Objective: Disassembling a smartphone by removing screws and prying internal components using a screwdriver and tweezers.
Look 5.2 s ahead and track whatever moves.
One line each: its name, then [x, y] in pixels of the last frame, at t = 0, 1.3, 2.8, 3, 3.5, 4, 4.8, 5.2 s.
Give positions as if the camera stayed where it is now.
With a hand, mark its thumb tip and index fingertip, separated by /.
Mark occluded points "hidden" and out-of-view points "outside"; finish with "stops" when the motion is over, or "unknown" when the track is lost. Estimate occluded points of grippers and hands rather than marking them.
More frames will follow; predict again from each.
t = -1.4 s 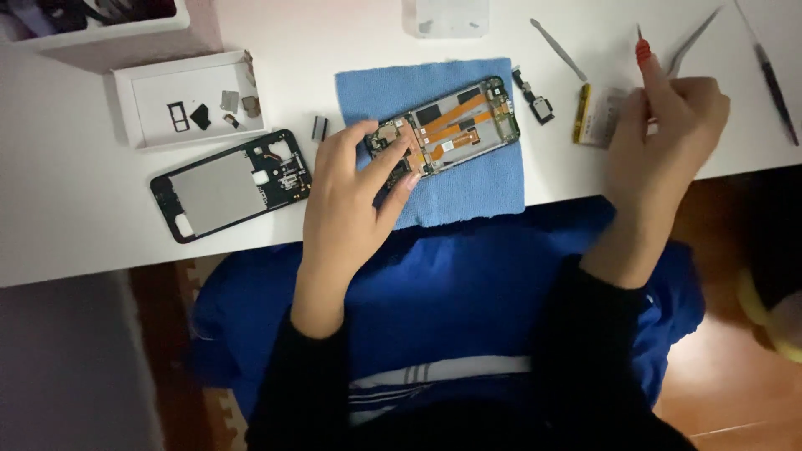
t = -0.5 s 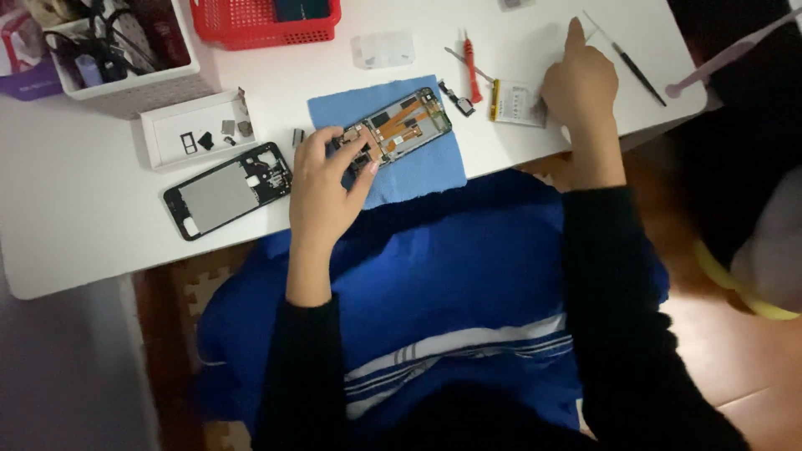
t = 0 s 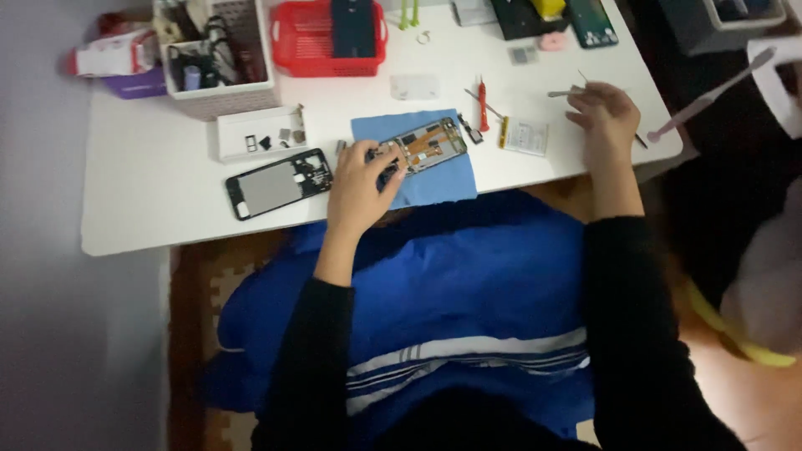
silver metal tweezers: [576, 93] [469, 189] [440, 196] [443, 195] [447, 191] stops
right hand: [589, 106]/[591, 83] [448, 178]/[441, 165] [421, 175]/[416, 159] stops

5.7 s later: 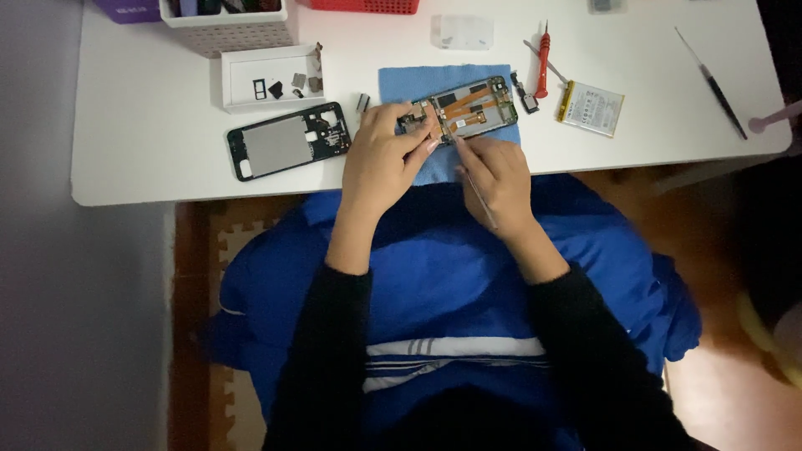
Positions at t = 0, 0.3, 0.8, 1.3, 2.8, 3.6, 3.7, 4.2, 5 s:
silver metal tweezers: [476, 188] [478, 187] [480, 185] [482, 162] [484, 167] [489, 170] [488, 171] [481, 185] [485, 173]

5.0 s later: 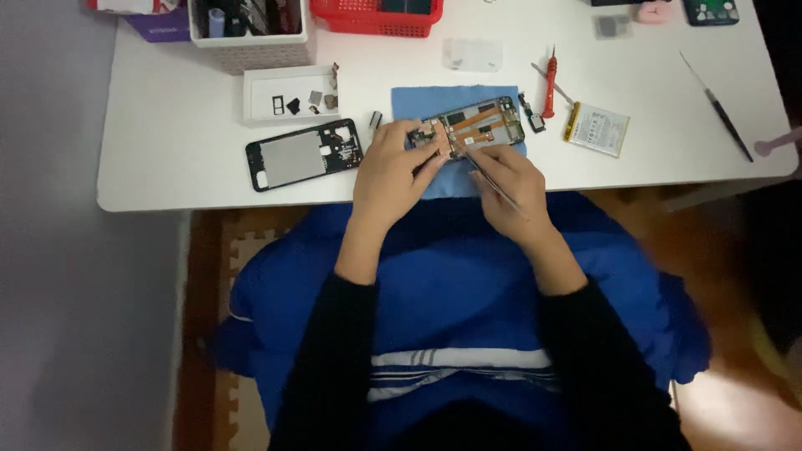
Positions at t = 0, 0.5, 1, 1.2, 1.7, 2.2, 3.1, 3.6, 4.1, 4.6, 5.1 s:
silver metal tweezers: [494, 185] [485, 199] [478, 209] [479, 208] [478, 206] [487, 202] [478, 204] [495, 199] [539, 172] stops
right hand: [474, 166]/[467, 149] [467, 170]/[463, 154] [463, 169]/[455, 153] [465, 167]/[457, 152] [469, 167]/[458, 149] [464, 171]/[463, 157] [468, 165]/[460, 149] [474, 173]/[474, 150] [522, 145]/[520, 126] stops

